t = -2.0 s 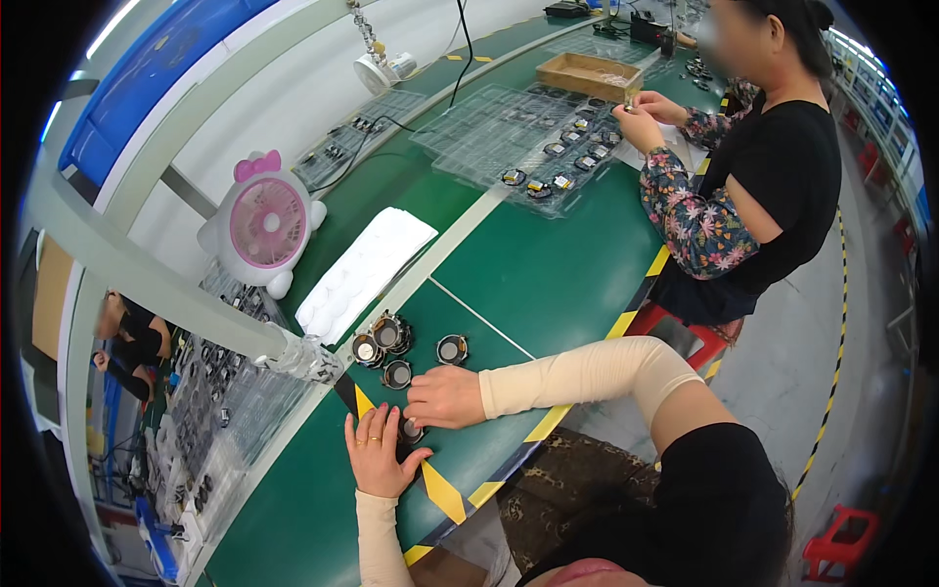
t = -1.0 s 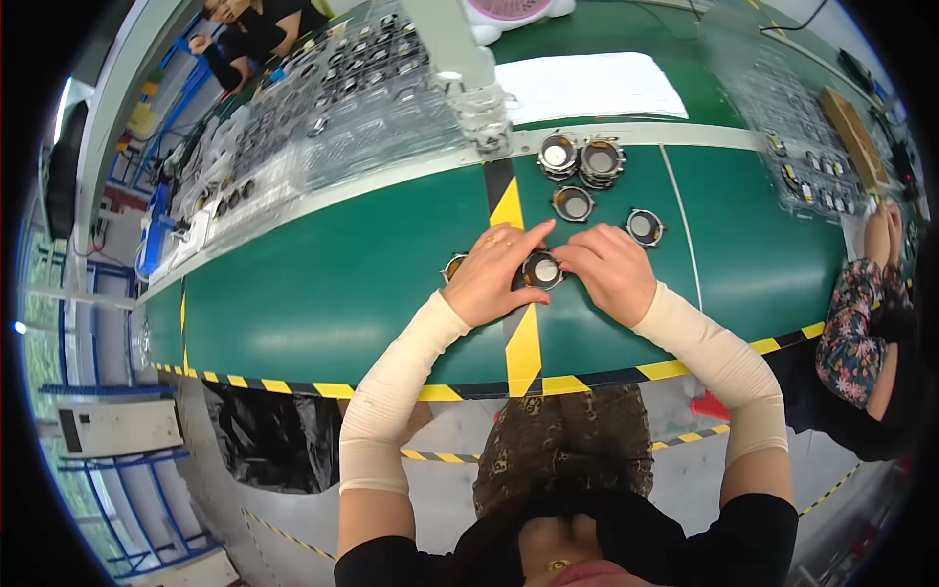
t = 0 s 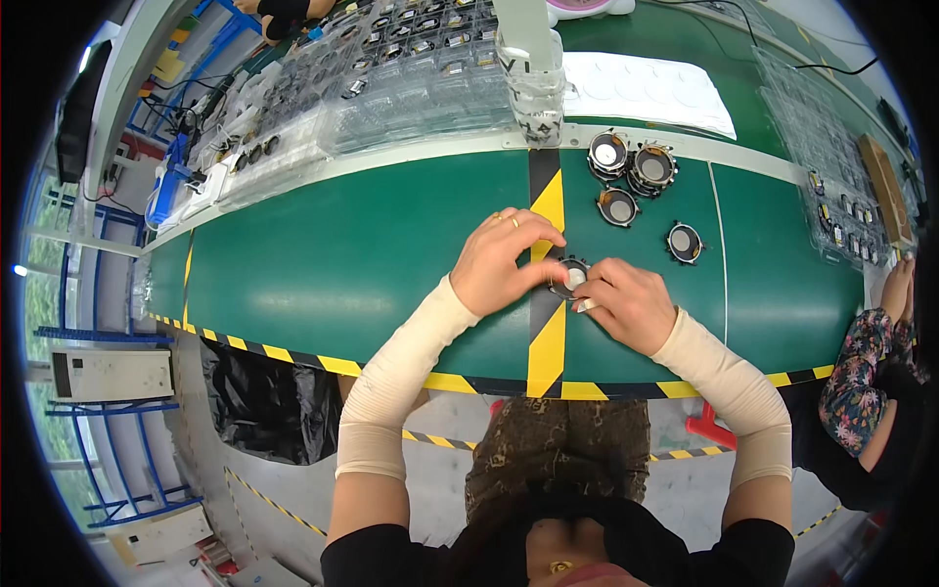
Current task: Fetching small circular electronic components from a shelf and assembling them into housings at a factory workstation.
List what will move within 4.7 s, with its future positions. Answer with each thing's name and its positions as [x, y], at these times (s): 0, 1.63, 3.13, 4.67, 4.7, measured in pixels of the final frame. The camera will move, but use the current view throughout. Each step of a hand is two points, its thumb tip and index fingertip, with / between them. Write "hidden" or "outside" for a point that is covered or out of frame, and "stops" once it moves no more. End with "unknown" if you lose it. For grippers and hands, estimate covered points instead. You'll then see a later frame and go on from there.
left hand: [564, 279]/[558, 243] [558, 278]/[568, 229] [568, 302]/[579, 218] [573, 301]/[584, 222] [572, 305]/[585, 224]
right hand: [588, 304]/[586, 293] [573, 276]/[576, 266] [580, 280]/[577, 273] stops

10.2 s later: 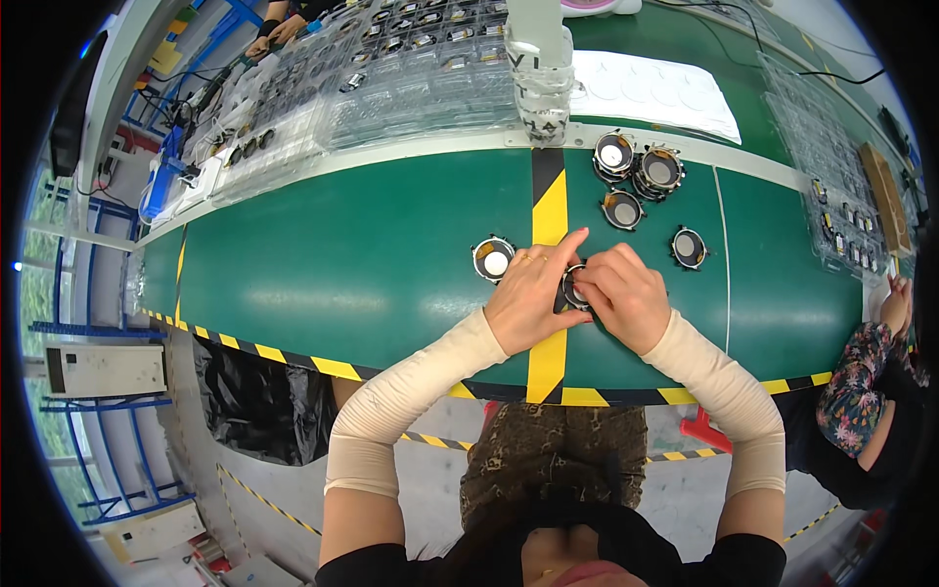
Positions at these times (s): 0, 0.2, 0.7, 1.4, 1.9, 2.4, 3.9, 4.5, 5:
left hand: [583, 320]/[584, 230] [582, 320]/[584, 231] [581, 320]/[586, 229] [579, 320]/[586, 230] [575, 307]/[581, 231] [582, 261]/[580, 252] [446, 244]/[454, 234] [504, 290]/[485, 229] [509, 286]/[492, 233]
right hand: [584, 285]/[586, 277] [585, 287]/[585, 279] [583, 286]/[585, 278] [587, 297]/[588, 291] [615, 258]/[614, 242] [610, 268]/[606, 256] [605, 257]/[602, 245] [505, 262]/[499, 254] [504, 263]/[498, 251]

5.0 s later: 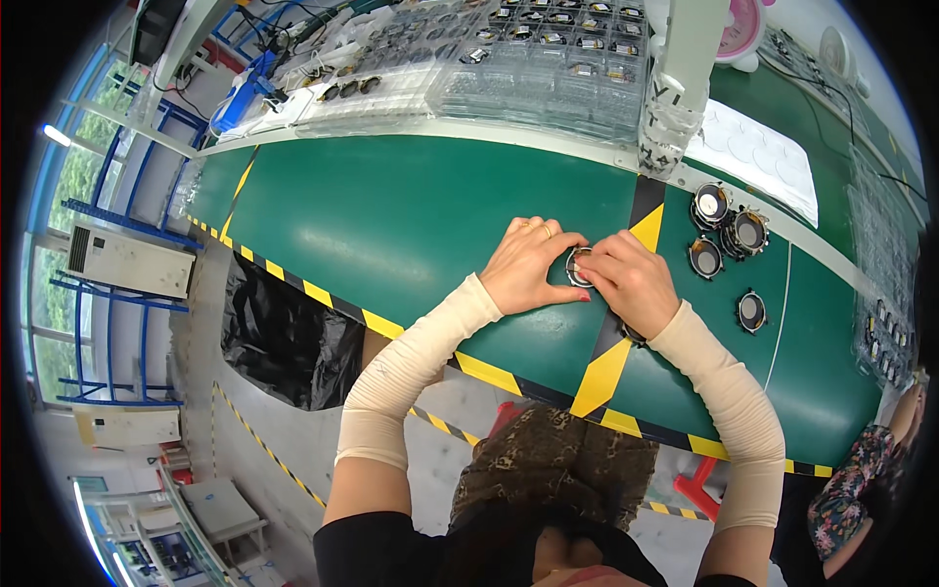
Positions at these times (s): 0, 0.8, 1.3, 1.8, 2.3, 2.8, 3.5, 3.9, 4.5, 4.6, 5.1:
round black watch housing: [581, 267] [581, 268] [587, 270] [586, 271] [586, 271] [586, 271] [586, 271] [587, 269] [592, 214] stops
small cream stick tool: hidden hidden [586, 257] [610, 236] [618, 256] [614, 264] [622, 259] [626, 258] [631, 237] [638, 238] [641, 237]
left hand: [583, 298]/[581, 243] [582, 300]/[582, 246] [578, 284]/[579, 243] [378, 217]/[383, 208] [263, 304]/[264, 302] [252, 321]/[252, 321] [530, 246]/[540, 210] [584, 263]/[583, 238] [594, 240]/[597, 184] [595, 244]/[597, 184] [593, 247]/[596, 198]
right hand: [586, 275]/[584, 263] [592, 281]/[587, 271] [599, 265]/[595, 253] [623, 247]/[620, 232] [629, 267]/[627, 251] [635, 278]/[634, 260] [634, 271]/[632, 253] [639, 270]/[637, 252] [648, 252]/[641, 235] [649, 251]/[642, 234] [649, 253]/[648, 231]

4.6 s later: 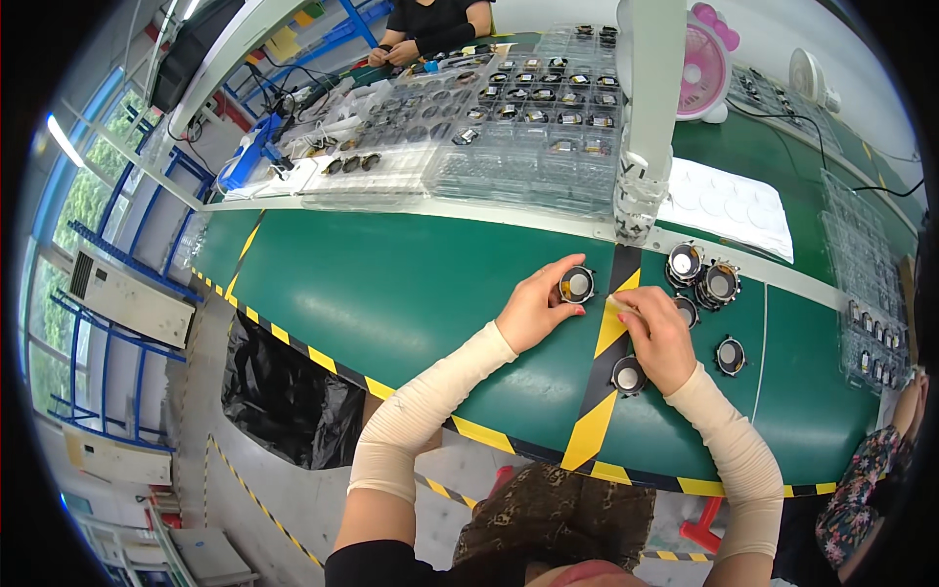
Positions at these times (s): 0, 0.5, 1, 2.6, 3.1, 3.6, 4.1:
round black watch housing: [577, 285] [575, 289] [583, 297] [588, 286] [639, 272] [619, 290] [614, 312]
small cream stick tool: [618, 302] [621, 301] [611, 310] [641, 299] [668, 272] [646, 281] [656, 337]
left hand: [580, 311]/[579, 256] [579, 314]/[579, 268] [588, 325]/[589, 276] [590, 317]/[588, 258] [592, 361]/[612, 311] [350, 332]/[352, 307] [623, 401]/[628, 350]
right hand: [628, 313]/[621, 299] [629, 315]/[627, 295] [620, 319]/[616, 307] [617, 309]/[628, 281] [649, 276]/[647, 252] [629, 290]/[633, 261] [665, 345]/[659, 331]

